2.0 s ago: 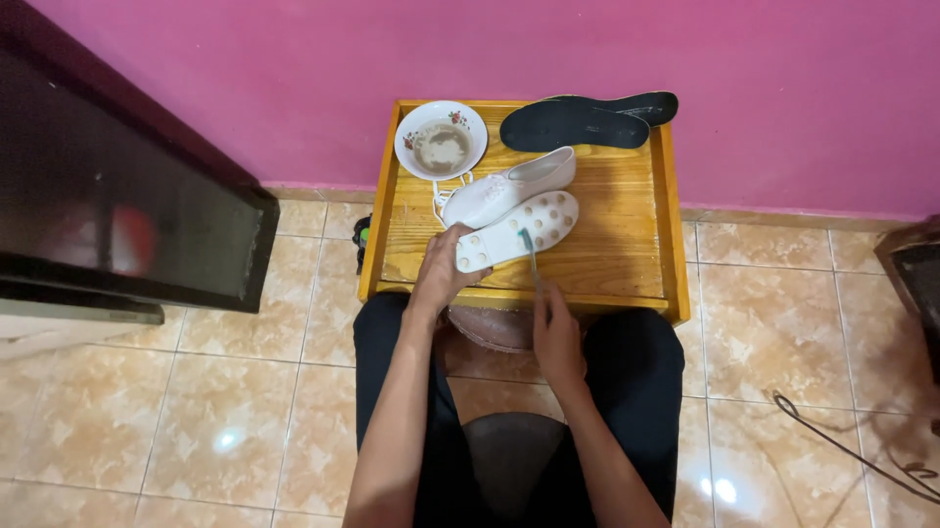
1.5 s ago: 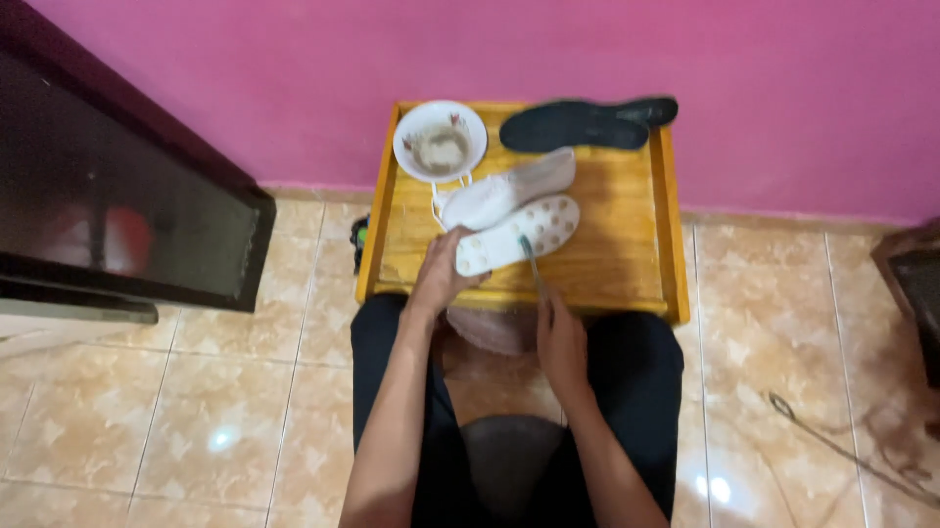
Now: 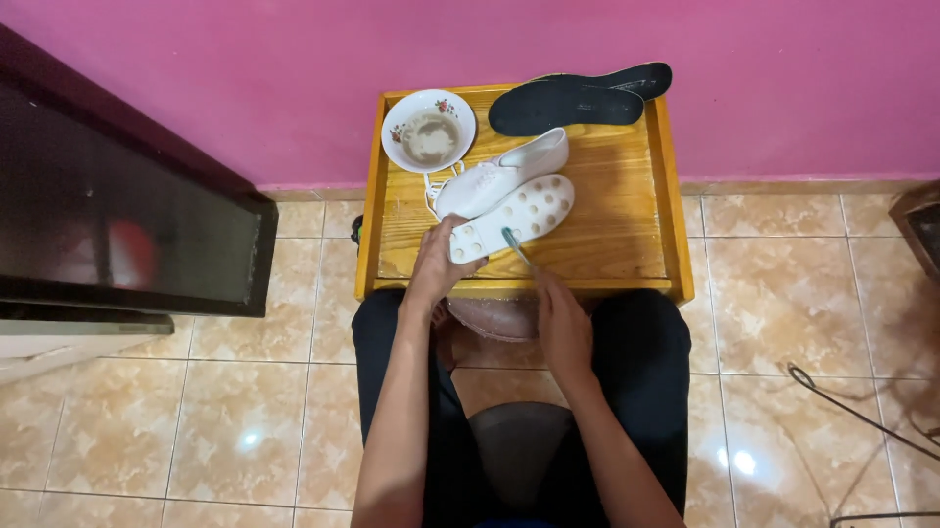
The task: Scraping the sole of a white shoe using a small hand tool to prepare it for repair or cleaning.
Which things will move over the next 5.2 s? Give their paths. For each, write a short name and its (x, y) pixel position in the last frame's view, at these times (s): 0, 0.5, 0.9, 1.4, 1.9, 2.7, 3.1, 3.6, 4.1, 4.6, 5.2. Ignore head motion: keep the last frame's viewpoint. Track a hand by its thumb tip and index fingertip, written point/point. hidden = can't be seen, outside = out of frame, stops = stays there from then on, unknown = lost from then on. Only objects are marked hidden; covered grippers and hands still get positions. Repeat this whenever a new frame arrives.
right hand: (540, 288)/(533, 268) (541, 276)/(534, 255) (539, 269)/(536, 256) (547, 288)/(542, 269) (542, 275)/(540, 262) (546, 296)/(538, 282) (529, 295)/(527, 295) (531, 305)/(526, 285) (522, 290)/(522, 276) (529, 314)/(530, 291) (533, 311)/(526, 287)

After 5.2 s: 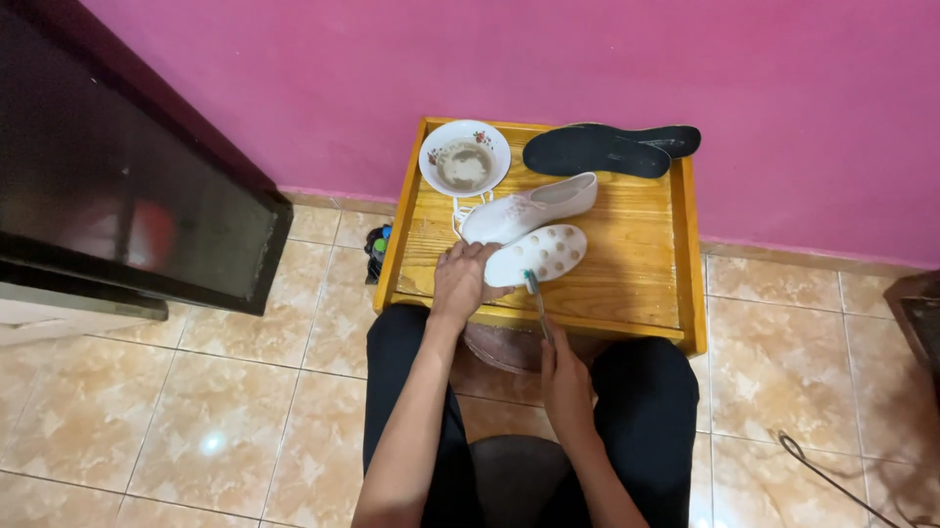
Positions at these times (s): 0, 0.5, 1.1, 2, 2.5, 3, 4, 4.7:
toothbrush with teal head: (540, 307) (532, 287) (525, 289) (529, 283) (532, 276) (538, 279) (528, 289) (509, 301)
left hand: (506, 292)/(500, 247) (497, 279)/(501, 246) (500, 283)/(497, 246) (503, 296)/(500, 249) (508, 299)/(501, 253) (497, 284)/(501, 258) (500, 301)/(482, 257) (495, 297)/(485, 253)
right hand: (548, 346)/(543, 321) (538, 324)/(538, 299) (536, 322)/(531, 299) (539, 315)/(533, 296) (539, 303)/(537, 284) (549, 313)/(550, 299) (537, 324)/(530, 299) (517, 337)/(510, 320)

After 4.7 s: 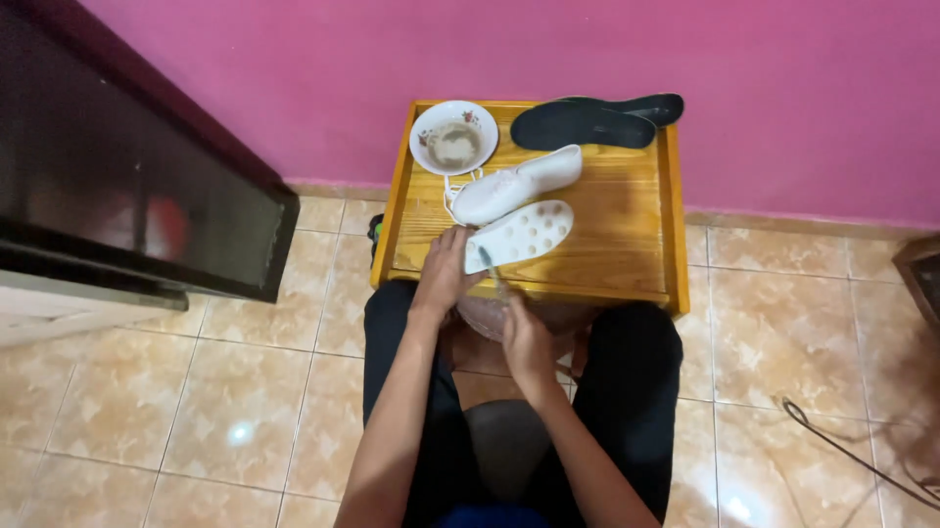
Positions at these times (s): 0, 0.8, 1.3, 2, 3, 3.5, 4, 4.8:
toothbrush with teal head: (498, 280) (504, 275) (499, 260) (515, 268) (540, 262) (535, 253) (531, 261) (547, 251)
right hand: (507, 314)/(500, 298) (504, 307)/(504, 291) (509, 291)/(507, 274) (520, 297)/(518, 280) (543, 292)/(537, 269) (542, 277)/(540, 259) (543, 289)/(538, 274) (556, 273)/(557, 262)

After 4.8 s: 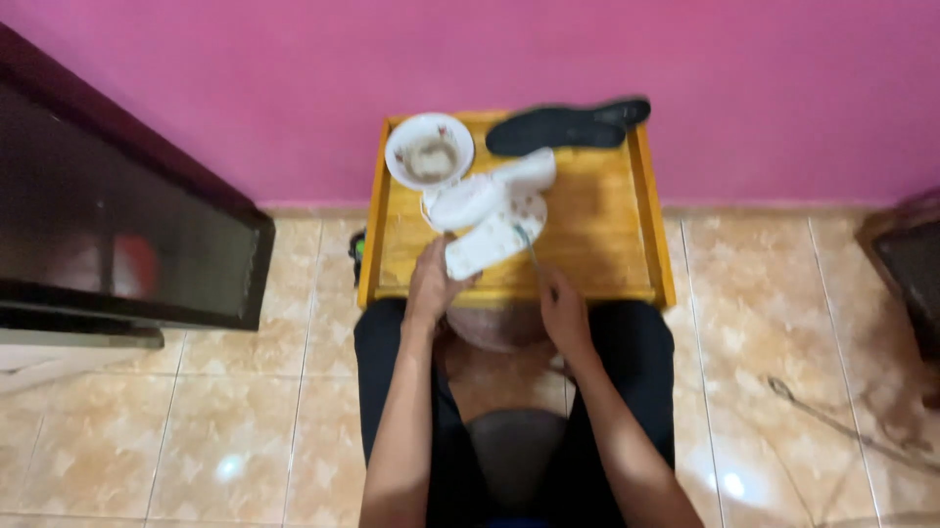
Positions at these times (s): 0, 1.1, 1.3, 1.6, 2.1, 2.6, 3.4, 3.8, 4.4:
right hand: (545, 281)/(545, 269) (544, 311)/(542, 289) (537, 294)/(536, 276) (534, 286)/(535, 271) (537, 304)/(535, 284) (531, 288)/(530, 266) (535, 294)/(534, 276) (543, 308)/(539, 291) (542, 291)/(539, 276)

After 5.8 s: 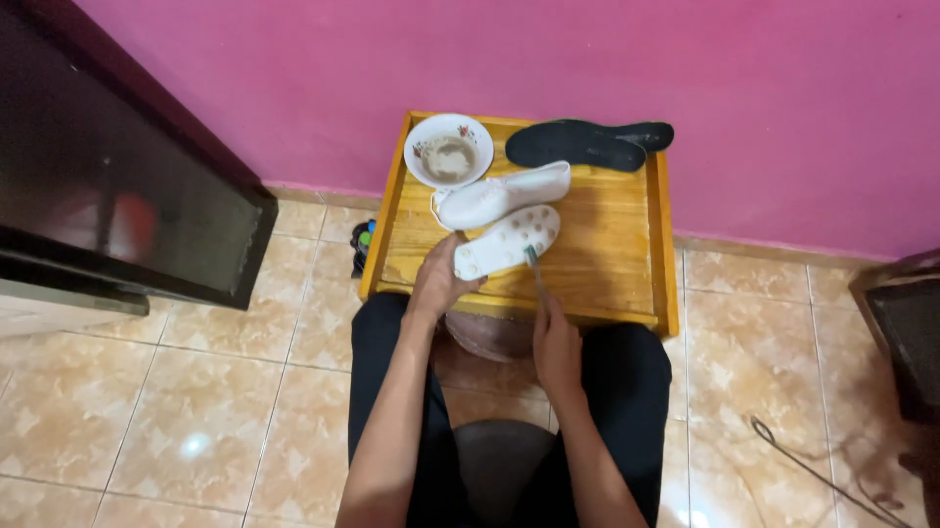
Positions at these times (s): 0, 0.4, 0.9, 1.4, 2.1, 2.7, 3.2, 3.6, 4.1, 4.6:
right hand: (542, 314)/(541, 296) (545, 295)/(543, 279) (541, 314)/(540, 293) (540, 295)/(538, 277) (540, 303)/(540, 286) (541, 295)/(542, 286) (543, 307)/(545, 299) (542, 293)/(542, 286) (540, 312)/(542, 299) (541, 291)/(538, 274)

